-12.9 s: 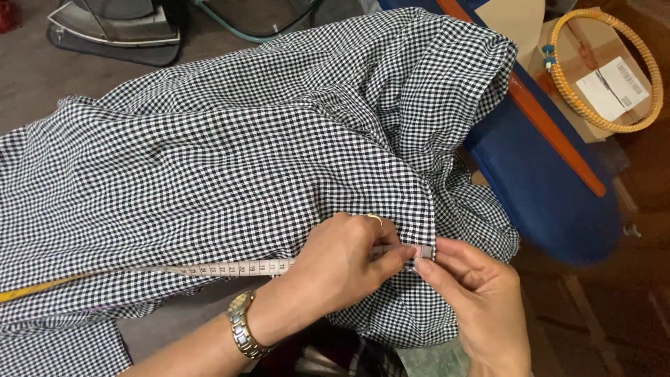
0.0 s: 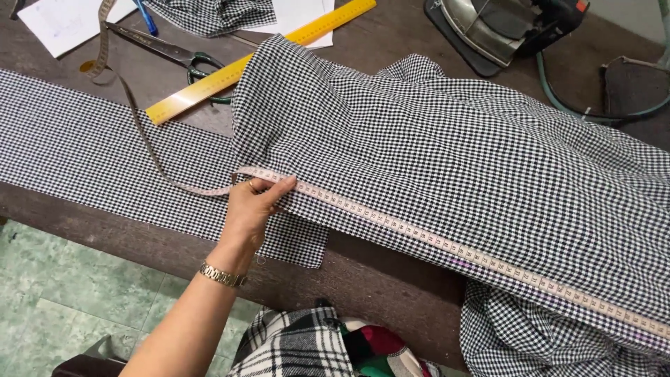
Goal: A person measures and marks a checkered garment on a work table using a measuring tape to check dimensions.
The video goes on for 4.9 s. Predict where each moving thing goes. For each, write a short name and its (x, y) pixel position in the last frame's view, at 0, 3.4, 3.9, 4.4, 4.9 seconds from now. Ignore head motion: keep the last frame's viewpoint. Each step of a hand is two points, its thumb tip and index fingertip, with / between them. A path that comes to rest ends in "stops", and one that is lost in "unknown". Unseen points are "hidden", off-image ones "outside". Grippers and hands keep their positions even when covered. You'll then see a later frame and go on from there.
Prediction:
black-and-white checkered garment: (471, 178) hidden hidden hidden (366, 70)
yellow and white measuring tape: (277, 178) hidden hidden (197, 106) (238, 125)
purple tailor's chalk: hidden outside outside outside (308, 102)

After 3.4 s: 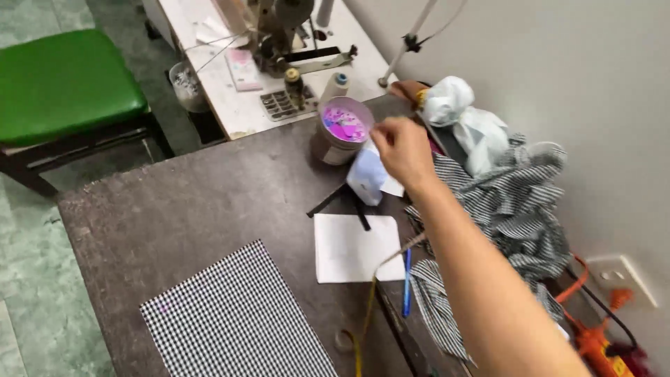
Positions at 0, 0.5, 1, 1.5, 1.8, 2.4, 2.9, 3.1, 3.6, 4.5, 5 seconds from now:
yellow and white measuring tape: hidden hidden (381, 327) outside outside outside outside outside outside outside outside
purple tailor's chalk: (353, 131) (391, 106) (428, 109) outside outside outside outside outside outside outside outside
right hand: (370, 129)/(375, 135) (386, 105)/(398, 105) (420, 116)/(436, 120) outside outside outside outside outside outside outside outside

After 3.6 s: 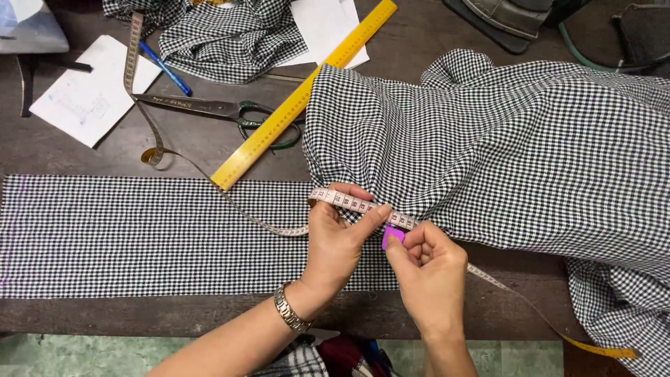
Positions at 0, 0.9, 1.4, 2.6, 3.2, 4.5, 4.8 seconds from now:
purple tailor's chalk: (393, 237) (394, 238) (392, 237) (388, 228) (371, 267) (347, 267) (347, 267)
left hand: (385, 208)/(368, 196) (383, 205)/(366, 195) (383, 204)/(367, 194) (377, 201)/(366, 197) (361, 192)/(368, 201) (380, 231)/(376, 220) (385, 236)/(375, 223)
right hand: (389, 236)/(404, 261) (390, 237)/(403, 260) (390, 237)/(402, 260) (384, 227)/(395, 249) (365, 266)/(380, 280) (404, 242)/(400, 236) (405, 241)/(400, 235)

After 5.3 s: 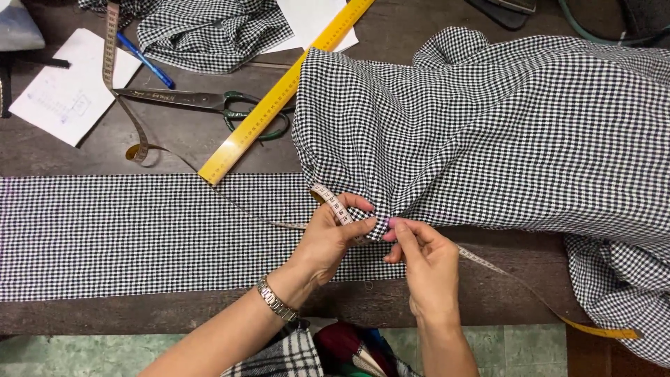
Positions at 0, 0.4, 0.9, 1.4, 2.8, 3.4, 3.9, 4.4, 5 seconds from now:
black-and-white checkered garment: (500, 136) (499, 136) (496, 138) (494, 137) (645, 143) (642, 145) (590, 136) (570, 140) (577, 138)
yellow and white measuring tape: (325, 194) (325, 193) (326, 195) (328, 196) (411, 155) (394, 154) (296, 196) (280, 233) (268, 233)
left hand: (375, 222)/(370, 209) (377, 221)/(371, 209) (380, 222)/(374, 210) (384, 222)/(378, 205) (457, 186)/(467, 170) (430, 180)/(422, 153) (286, 184)/(293, 179) (403, 269)/(415, 264) (465, 294)/(454, 295)
right hand: (396, 225)/(387, 219) (394, 223)/(386, 219) (390, 223)/(386, 219) (389, 223)/(388, 219) outside (603, 182)/(597, 180) (585, 173)/(582, 173) (584, 176)/(581, 177) (583, 178)/(579, 180)

